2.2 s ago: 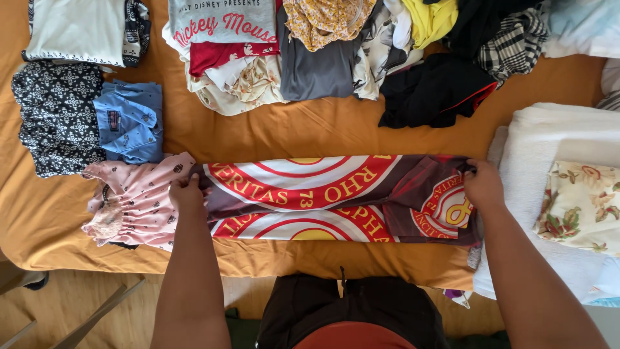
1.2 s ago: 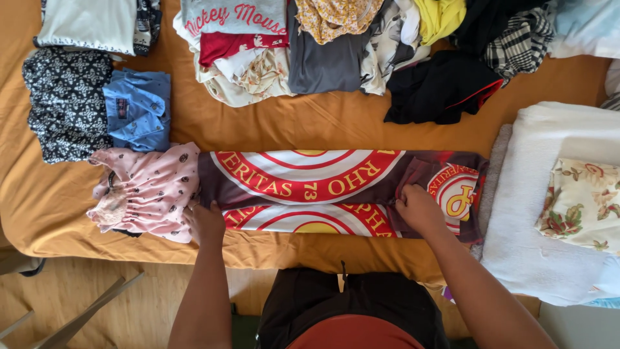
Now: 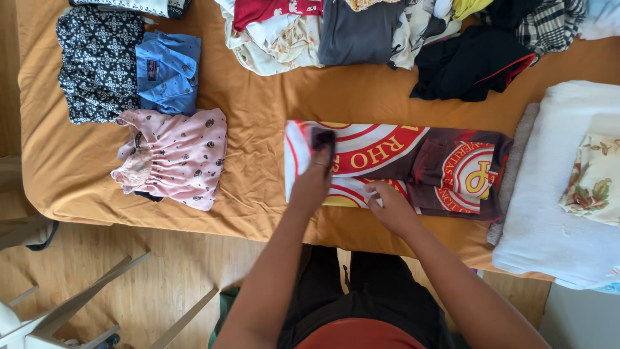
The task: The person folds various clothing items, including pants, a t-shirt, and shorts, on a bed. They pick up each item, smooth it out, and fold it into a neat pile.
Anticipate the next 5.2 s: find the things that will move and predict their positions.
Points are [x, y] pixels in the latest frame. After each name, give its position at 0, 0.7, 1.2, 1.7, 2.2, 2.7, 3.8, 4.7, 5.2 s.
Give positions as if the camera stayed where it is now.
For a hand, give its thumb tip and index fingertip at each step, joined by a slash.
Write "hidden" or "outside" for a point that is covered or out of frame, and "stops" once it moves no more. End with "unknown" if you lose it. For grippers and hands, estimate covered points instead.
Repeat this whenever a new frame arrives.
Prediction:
maroon and red printed jersey: [397, 170] [398, 167] [403, 166] [444, 170] [435, 166] [460, 171] [457, 175] [371, 143] [316, 143]
left hand: [331, 172]/[329, 157] [308, 188]/[293, 170] [313, 194]/[312, 151] [402, 210]/[412, 160] [372, 185]/[356, 167] [416, 195]/[405, 173] [441, 180]/[413, 171] [317, 162]/[300, 159] [279, 160]/[289, 148]
right hand: [370, 202]/[366, 188] [350, 205]/[348, 178] [358, 197]/[362, 182] [403, 195]/[403, 168] [404, 207]/[408, 184] [409, 185]/[417, 152] [490, 191]/[497, 182] [411, 148]/[392, 146] [363, 155]/[355, 145]

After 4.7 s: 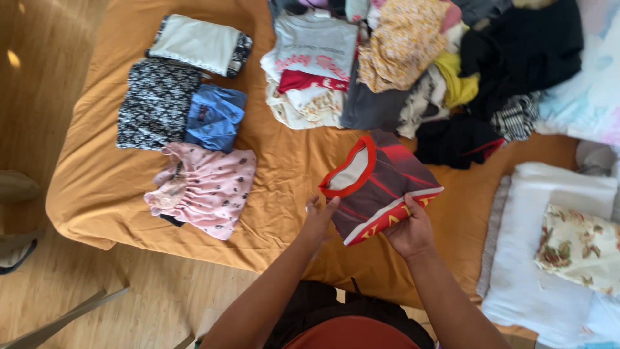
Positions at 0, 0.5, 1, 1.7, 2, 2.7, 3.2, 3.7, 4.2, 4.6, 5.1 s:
maroon and red printed jersey: [380, 189] [340, 180] [271, 178] [306, 189] [275, 150] [231, 124] [161, 121] [100, 177] [119, 188] [125, 182] [129, 168]
left hand: [335, 198]/[317, 197] [310, 189]/[316, 182] [258, 187]/[262, 176] [278, 191]/[287, 180] [259, 158]/[265, 151] [216, 138]/[219, 130] [150, 137]/[151, 129] [87, 202]/[82, 196] [166, 199]/[129, 190] [147, 191]/[139, 181] [167, 169]/[141, 167]
right hand: [411, 196]/[395, 194] [378, 194]/[372, 185] [371, 194]/[367, 181] [344, 190]/[338, 189] [373, 198]/[370, 193] [384, 203]/[381, 201] [399, 217]/[395, 214] [397, 211]/[392, 210] [401, 224]/[398, 223] [399, 222]/[396, 221] [395, 170]/[399, 167]

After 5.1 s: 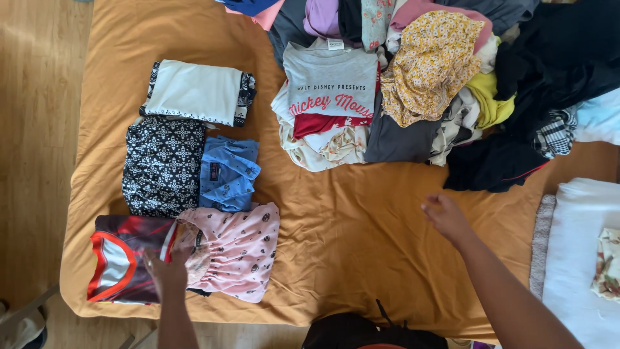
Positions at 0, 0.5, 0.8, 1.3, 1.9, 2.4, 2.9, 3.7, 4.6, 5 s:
maroon and red printed jersey: [133, 258] [136, 260] [117, 259] [114, 104] [182, 82] [105, 13] [188, 57] [170, 50] [183, 67] [178, 75]
left hand: [175, 249]/[146, 250] [178, 259]/[133, 254] [141, 270]/[124, 257] [129, 134]/[110, 116] [218, 110]/[188, 88] [75, 56]/[70, 24] [205, 96]/[159, 76] [135, 78]/[135, 53] [152, 59]/[150, 63] [136, 83]/[98, 102]
right hand: [425, 207]/[428, 200] [390, 159]/[396, 120] [393, 162]/[394, 136] [390, 158]/[398, 141] [387, 157]/[392, 142] [392, 160]/[398, 141] [393, 160]/[400, 141] [398, 162]/[401, 145] stops

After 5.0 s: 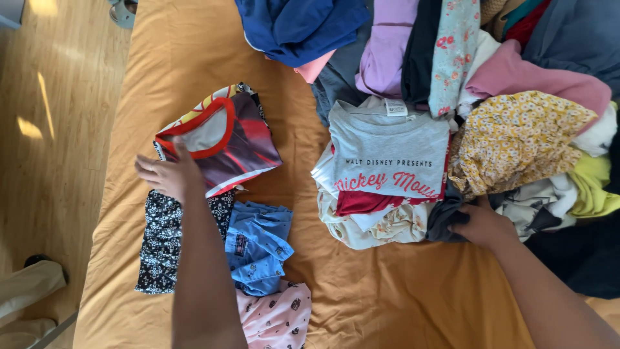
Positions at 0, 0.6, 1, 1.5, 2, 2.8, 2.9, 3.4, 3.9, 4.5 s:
gray Mickey Mouse t-shirt: [389, 151] [396, 173] outside outside outside outside outside outside outside outside
left hand: [177, 138]/[139, 157] [387, 210]/[374, 210] outside outside outside unknown
right hand: [454, 230]/[457, 213] [446, 217]/[452, 195] [488, 318]/[460, 315] outside outside unknown

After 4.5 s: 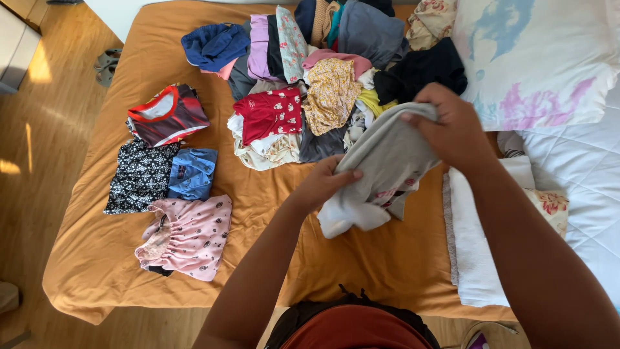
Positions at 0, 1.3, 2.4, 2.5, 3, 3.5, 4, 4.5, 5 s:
gray Mickey Mouse t-shirt: [380, 170] [379, 197] [382, 73] [372, 105] [345, 204] [340, 216] [341, 223] [343, 221] [346, 214]
left hand: [363, 176]/[363, 166] [213, 178]/[247, 173] [175, 52]/[184, 51] [207, 104]/[215, 103] [256, 257]/[255, 254] [253, 268]/[250, 263] [251, 281]/[247, 275] [333, 211]/[322, 211] [345, 208]/[354, 216]
right hand: [402, 119]/[410, 111] [527, 151]/[525, 144] unknown

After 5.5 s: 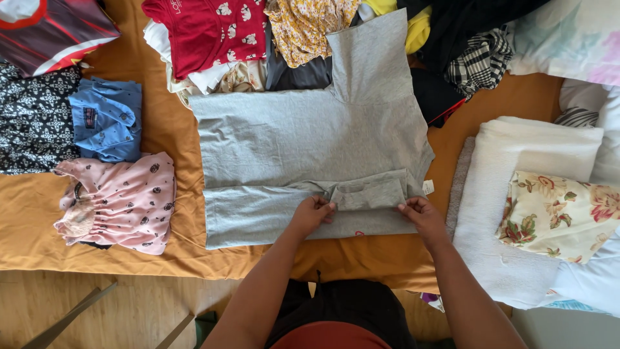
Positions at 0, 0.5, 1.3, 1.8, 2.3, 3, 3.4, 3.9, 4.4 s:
gray Mickey Mouse t-shirt: [318, 160] [317, 161] [330, 160] [318, 193] [320, 194] [317, 199] [319, 205] [323, 203] [321, 197]
left hand: [334, 205]/[329, 206] [319, 214]/[320, 215] [234, 119]/[234, 117] [225, 203]/[228, 201] [216, 208]/[217, 202] [210, 204]/[199, 197] [209, 182]/[205, 185] [223, 212]/[194, 212] [219, 224]/[212, 215]
right hand: [401, 206]/[406, 204] [400, 215]/[410, 205] [402, 113]/[406, 100] [413, 198]/[411, 183] [407, 193]/[412, 195] [418, 188]/[432, 185] [427, 168]/[430, 158] [370, 223]/[381, 202] [384, 225]/[379, 212]

